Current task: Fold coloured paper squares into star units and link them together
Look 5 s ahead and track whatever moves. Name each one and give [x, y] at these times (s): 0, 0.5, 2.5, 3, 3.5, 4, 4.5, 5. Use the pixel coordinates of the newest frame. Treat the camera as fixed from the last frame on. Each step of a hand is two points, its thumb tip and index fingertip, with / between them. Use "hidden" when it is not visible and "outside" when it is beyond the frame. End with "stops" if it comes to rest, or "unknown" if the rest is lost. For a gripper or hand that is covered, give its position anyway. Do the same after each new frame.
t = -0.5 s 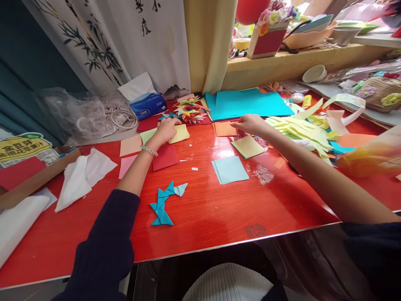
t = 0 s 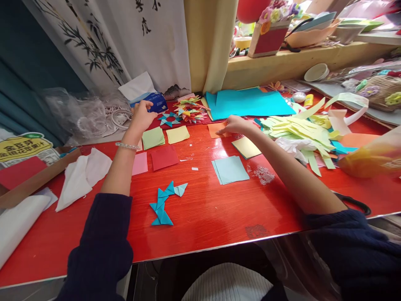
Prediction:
orange paper squares: [217, 130] [209, 133] [212, 127] [207, 129] [203, 131] stops
red paper squares: [165, 157] [165, 157] [165, 157] [166, 158] [174, 143] [183, 124] [186, 118] [184, 119]
right hand: [216, 134]/[227, 133] [213, 132]/[225, 129] [218, 130]/[213, 124] unknown

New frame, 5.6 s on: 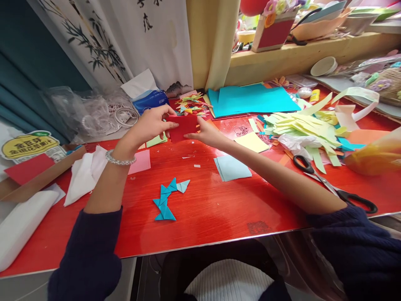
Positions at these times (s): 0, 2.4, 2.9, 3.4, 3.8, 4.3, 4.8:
red paper squares: [182, 128] [156, 155] stops
light blue paper square: hidden hidden [232, 162] [214, 142] [200, 148] stops
stack of light blue paper squares: [232, 167] [232, 167] [233, 172] [232, 182] stops
left hand: [180, 127]/[178, 121] [223, 159]/[219, 154] [226, 171]/[220, 163] [202, 140]/[204, 147] [193, 152]/[193, 134] [199, 159]/[198, 159] [201, 154]/[193, 137]

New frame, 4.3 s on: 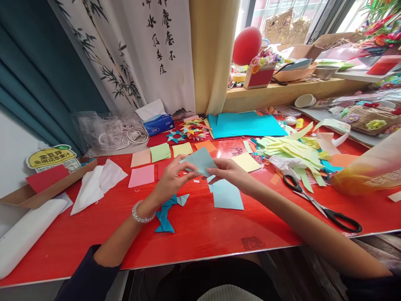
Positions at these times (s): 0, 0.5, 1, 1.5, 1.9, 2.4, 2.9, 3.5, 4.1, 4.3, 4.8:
left hand: [199, 174]/[198, 174] [201, 170]/[194, 155] [200, 170]/[197, 158] [199, 169]/[196, 160] [198, 164]/[196, 162] [200, 166]/[197, 170] [199, 167]/[196, 171] [199, 166]/[195, 171] [201, 169]/[194, 174] [201, 168]/[197, 172] [197, 165]/[194, 169]
right hand: [205, 167]/[199, 168] [203, 174]/[201, 167] [206, 169]/[203, 172] [205, 170]/[204, 176] stops

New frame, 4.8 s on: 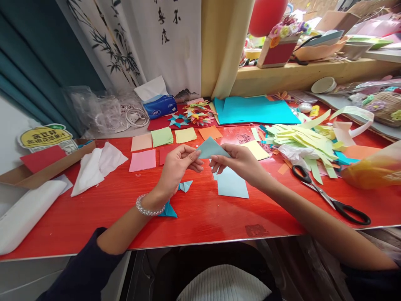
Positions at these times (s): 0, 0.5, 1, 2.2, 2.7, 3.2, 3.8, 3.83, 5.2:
light blue paper square: [211, 149] [209, 144] [216, 149] [208, 144] [206, 137] [201, 145] [199, 145] [199, 145] [208, 161]
left hand: [204, 150]/[199, 155] [202, 149]/[197, 154] [206, 154]/[203, 159] [200, 146]/[196, 152] [208, 153]/[206, 153] [199, 148]/[196, 160] [192, 142]/[192, 148] [190, 141]/[190, 147] [203, 161]/[201, 142]
right hand: [211, 156]/[213, 161] [213, 153]/[212, 156] [212, 155]/[213, 169] [220, 144]/[222, 159] [220, 147]/[216, 162] [205, 164]/[204, 177] [207, 163]/[205, 177] [207, 163]/[206, 178] [213, 163]/[210, 154]

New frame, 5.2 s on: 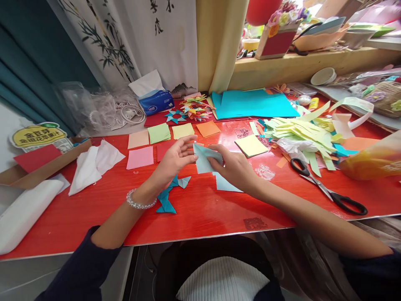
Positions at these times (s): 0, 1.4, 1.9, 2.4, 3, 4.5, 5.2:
light blue paper square: [206, 156] [206, 151] [208, 152] [208, 153] [207, 153] [206, 150] [201, 149]
left hand: [200, 156]/[198, 138] [201, 154]/[201, 157] [204, 154]/[203, 147] [206, 155]/[206, 152] [206, 155]/[206, 153] [207, 154]/[197, 161] [208, 155]/[199, 166]
right hand: [211, 158]/[207, 150] [208, 151]/[201, 155] [207, 156]/[204, 158] [207, 155]/[205, 158] [205, 156]/[204, 159] [205, 159]/[209, 164] [203, 157]/[206, 166]

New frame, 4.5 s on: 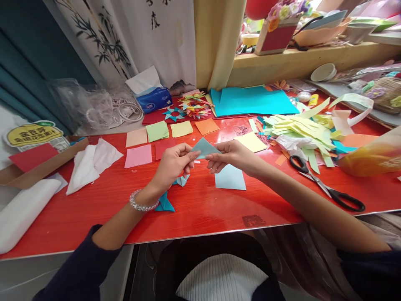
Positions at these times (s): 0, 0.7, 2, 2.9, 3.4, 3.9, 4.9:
light blue paper square: [204, 148] [199, 147] [197, 147] [202, 153] [203, 153] [206, 144] [206, 140]
left hand: [205, 152]/[195, 159] [206, 152]/[197, 164] [190, 144]/[189, 158] [190, 147]/[195, 140] [199, 159]/[201, 148] [202, 164]/[206, 158] [204, 155]/[198, 152]
right hand: [203, 156]/[207, 162] [201, 155]/[204, 164] [199, 164]/[205, 171] [203, 156]/[207, 165] [204, 160]/[209, 165] [207, 150]/[207, 156] [205, 151]/[203, 156]

